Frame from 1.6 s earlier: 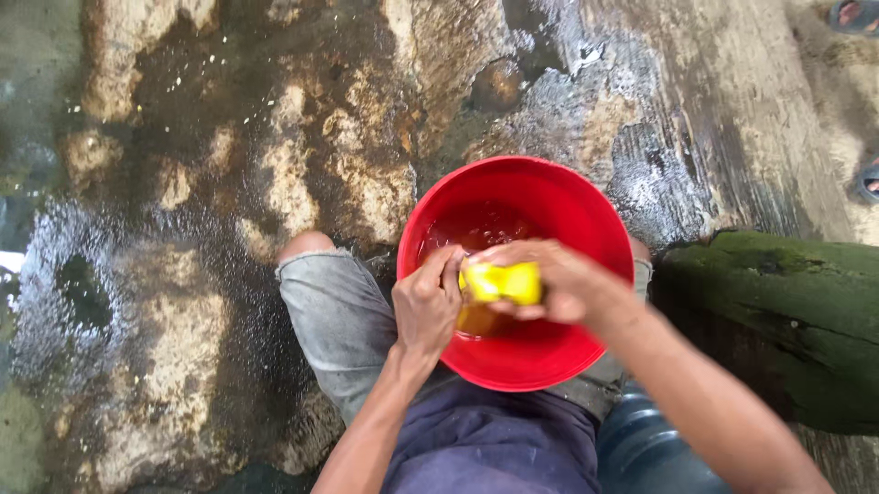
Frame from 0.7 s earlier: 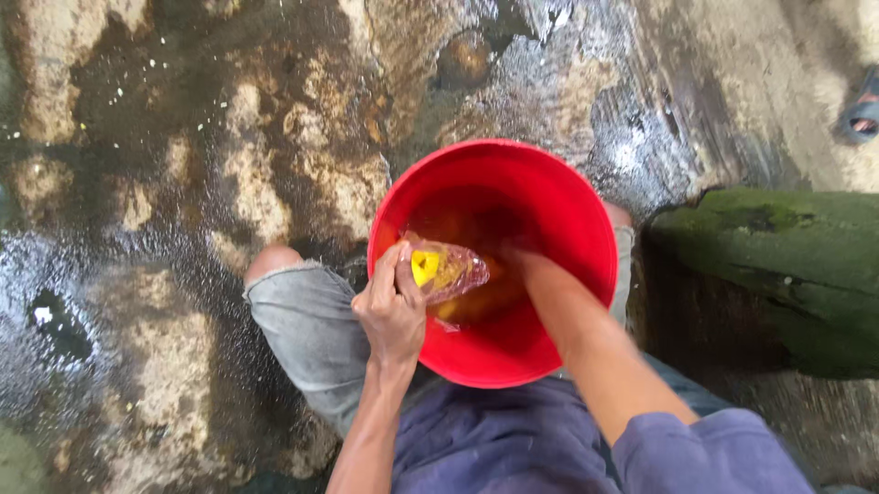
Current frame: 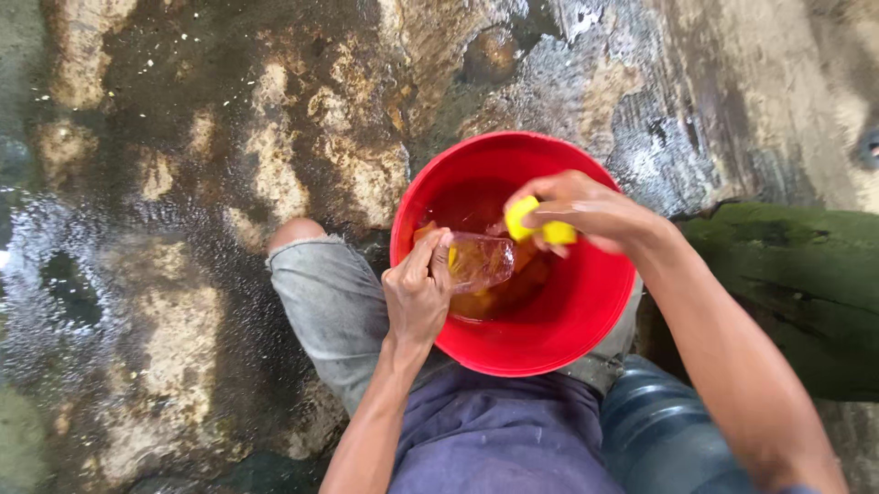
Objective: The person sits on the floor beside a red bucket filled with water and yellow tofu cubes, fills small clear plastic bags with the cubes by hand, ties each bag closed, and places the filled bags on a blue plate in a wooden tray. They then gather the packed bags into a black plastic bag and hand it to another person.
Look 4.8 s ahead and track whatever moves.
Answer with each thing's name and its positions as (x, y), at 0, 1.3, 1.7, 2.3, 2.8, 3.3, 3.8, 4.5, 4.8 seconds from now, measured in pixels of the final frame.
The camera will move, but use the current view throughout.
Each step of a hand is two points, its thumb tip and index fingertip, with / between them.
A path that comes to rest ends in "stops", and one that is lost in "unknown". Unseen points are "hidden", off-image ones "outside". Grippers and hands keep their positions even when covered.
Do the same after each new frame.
clear plastic bag of yellow tofu: (475, 261) (470, 265) (465, 263) (469, 254) (483, 257) (437, 197) (365, 219) (402, 196) (393, 239)
handful of yellow tofu cubes: (537, 224) (453, 255) (449, 254) (454, 250) hidden hidden hidden hidden hidden
handful of yellow tofu cubes: hidden hidden hidden (540, 254) (477, 259) hidden hidden hidden hidden
left hand: (446, 238)/(442, 232) (429, 241)/(426, 236) (427, 238)/(423, 232) (439, 229)/(436, 221) (461, 221)/(458, 213) (296, 105)/(285, 93) (286, 238)/(287, 175) (382, 24)/(395, 96) (450, 97)/(443, 70)
right hand: (530, 220)/(514, 215) (483, 264)/(478, 251) (466, 261)/(458, 248) (533, 243)/(498, 230) (515, 269)/(483, 254) (589, 144)/(576, 122) (445, 166)/(428, 158) (490, 185)/(460, 156) (519, 139)/(552, 150)

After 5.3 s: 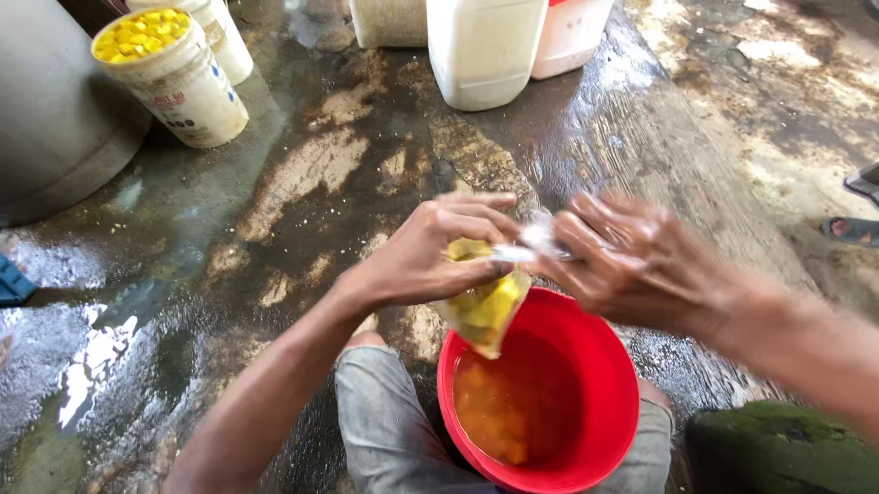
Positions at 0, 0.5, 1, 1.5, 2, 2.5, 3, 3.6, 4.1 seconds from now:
clear plastic bag of yellow tofu: (483, 295) (672, 303) (437, 337) (438, 339) (447, 332) (447, 335) (445, 337) stops
left hand: (504, 272)/(507, 263) (615, 367)/(642, 348) (435, 357)/(440, 352) (436, 334)/(441, 317) (434, 318)/(439, 313) (447, 331)/(444, 325) (453, 332)/(454, 326) (444, 323)/(434, 308) (446, 332)/(442, 320)
right hand: (554, 258)/(551, 247) (491, 304)/(489, 291) (481, 282)/(455, 269) (468, 329)/(466, 319) (435, 337)/(444, 322) (450, 332)/(458, 327) (468, 324)/(466, 315) (456, 340)/(462, 315) (463, 362)/(442, 355)

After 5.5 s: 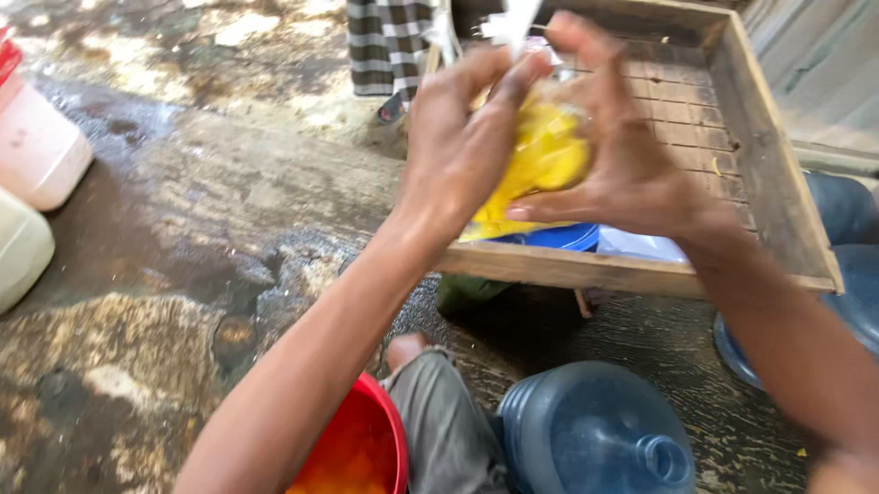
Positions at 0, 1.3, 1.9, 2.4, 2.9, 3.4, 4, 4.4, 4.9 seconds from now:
right hand: (513, 219)/(558, 33) outside unknown

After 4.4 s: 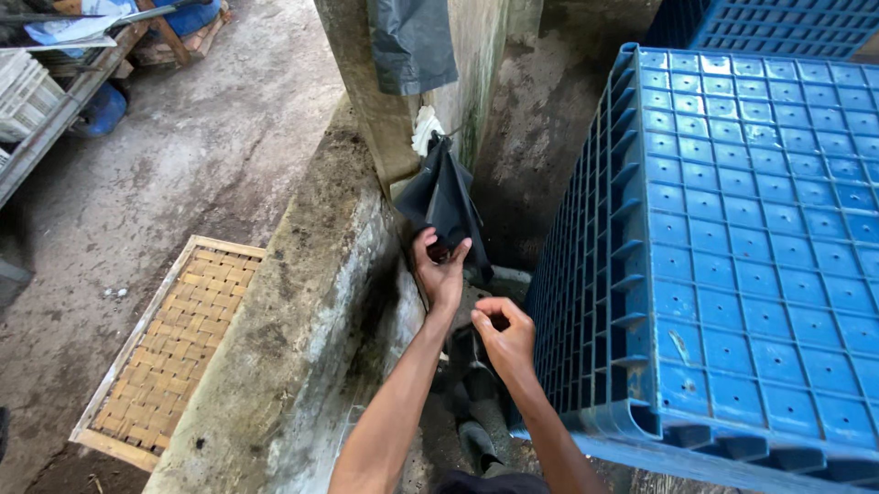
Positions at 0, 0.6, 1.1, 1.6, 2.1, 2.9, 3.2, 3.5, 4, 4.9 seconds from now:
black plastic bag: (442, 206) (432, 253) (391, 386) outside outside hidden hidden hidden hidden hidden
left hand: (466, 238)/(438, 227) (439, 276)/(418, 291) (403, 391)/(391, 398) unknown
right hand: (474, 314)/(479, 308) (436, 334)/(450, 312) (441, 420)/(447, 399) outside outside unknown

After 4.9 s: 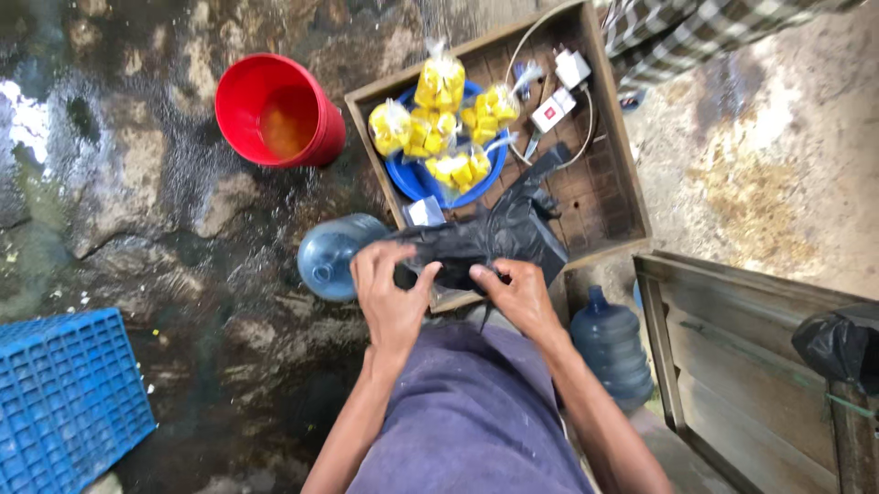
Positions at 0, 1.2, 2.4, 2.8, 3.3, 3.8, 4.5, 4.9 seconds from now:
clear plastic bag of yellow tofu: (460, 169) (460, 169) (460, 171) (459, 173) (470, 243) (476, 249) (437, 202) (437, 202)
clear plastic bag of yellow tofu: (490, 111) (490, 111) (490, 111) (490, 111) (490, 111) (490, 111) (511, 148) (533, 245)
black plastic bag: (450, 254) (439, 284) (470, 276) (464, 271) (462, 275) (464, 273) (461, 272) (469, 272)
left hand: (439, 276)/(420, 257) (394, 263)/(395, 244) (431, 265)/(419, 248) (430, 257)/(418, 245) (428, 257)/(430, 258) (435, 283)/(428, 280) (449, 283)/(434, 271) (456, 308)/(461, 268)
right hand: (472, 279)/(487, 284) (479, 275)/(492, 237) (487, 152)/(492, 158) (475, 173)/(477, 171) (497, 258)/(495, 250) (495, 244)/(492, 234) (560, 162)/(554, 146) (593, 243)/(586, 242)

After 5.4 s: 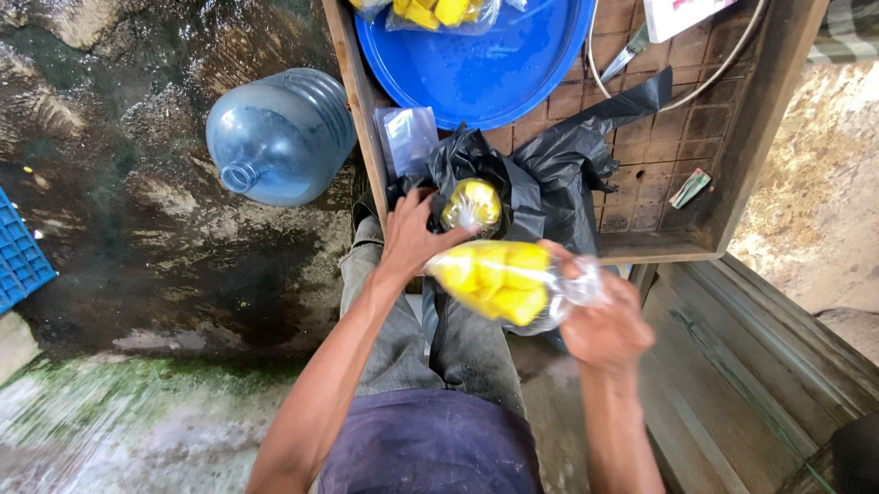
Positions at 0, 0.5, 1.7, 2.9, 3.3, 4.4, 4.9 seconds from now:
clear plastic bag of yellow tofu: (501, 281) (500, 253) (450, 247) hidden hidden hidden hidden
black plastic bag: (464, 185) (469, 187) (459, 223) (432, 225) (409, 229) (457, 223) (445, 215)
left hand: (468, 235)/(445, 194) (463, 226)/(445, 191) (442, 276)/(429, 220) (361, 238)/(361, 216) (358, 250)/(356, 229) (384, 256)/(392, 222) (369, 236)/(377, 208)
right hand: (604, 298)/(581, 278) (503, 275)/(504, 277) (475, 224)/(487, 199) (441, 272)/(427, 252) (433, 278)/(432, 271) (533, 244)/(530, 208) (441, 64)/outside

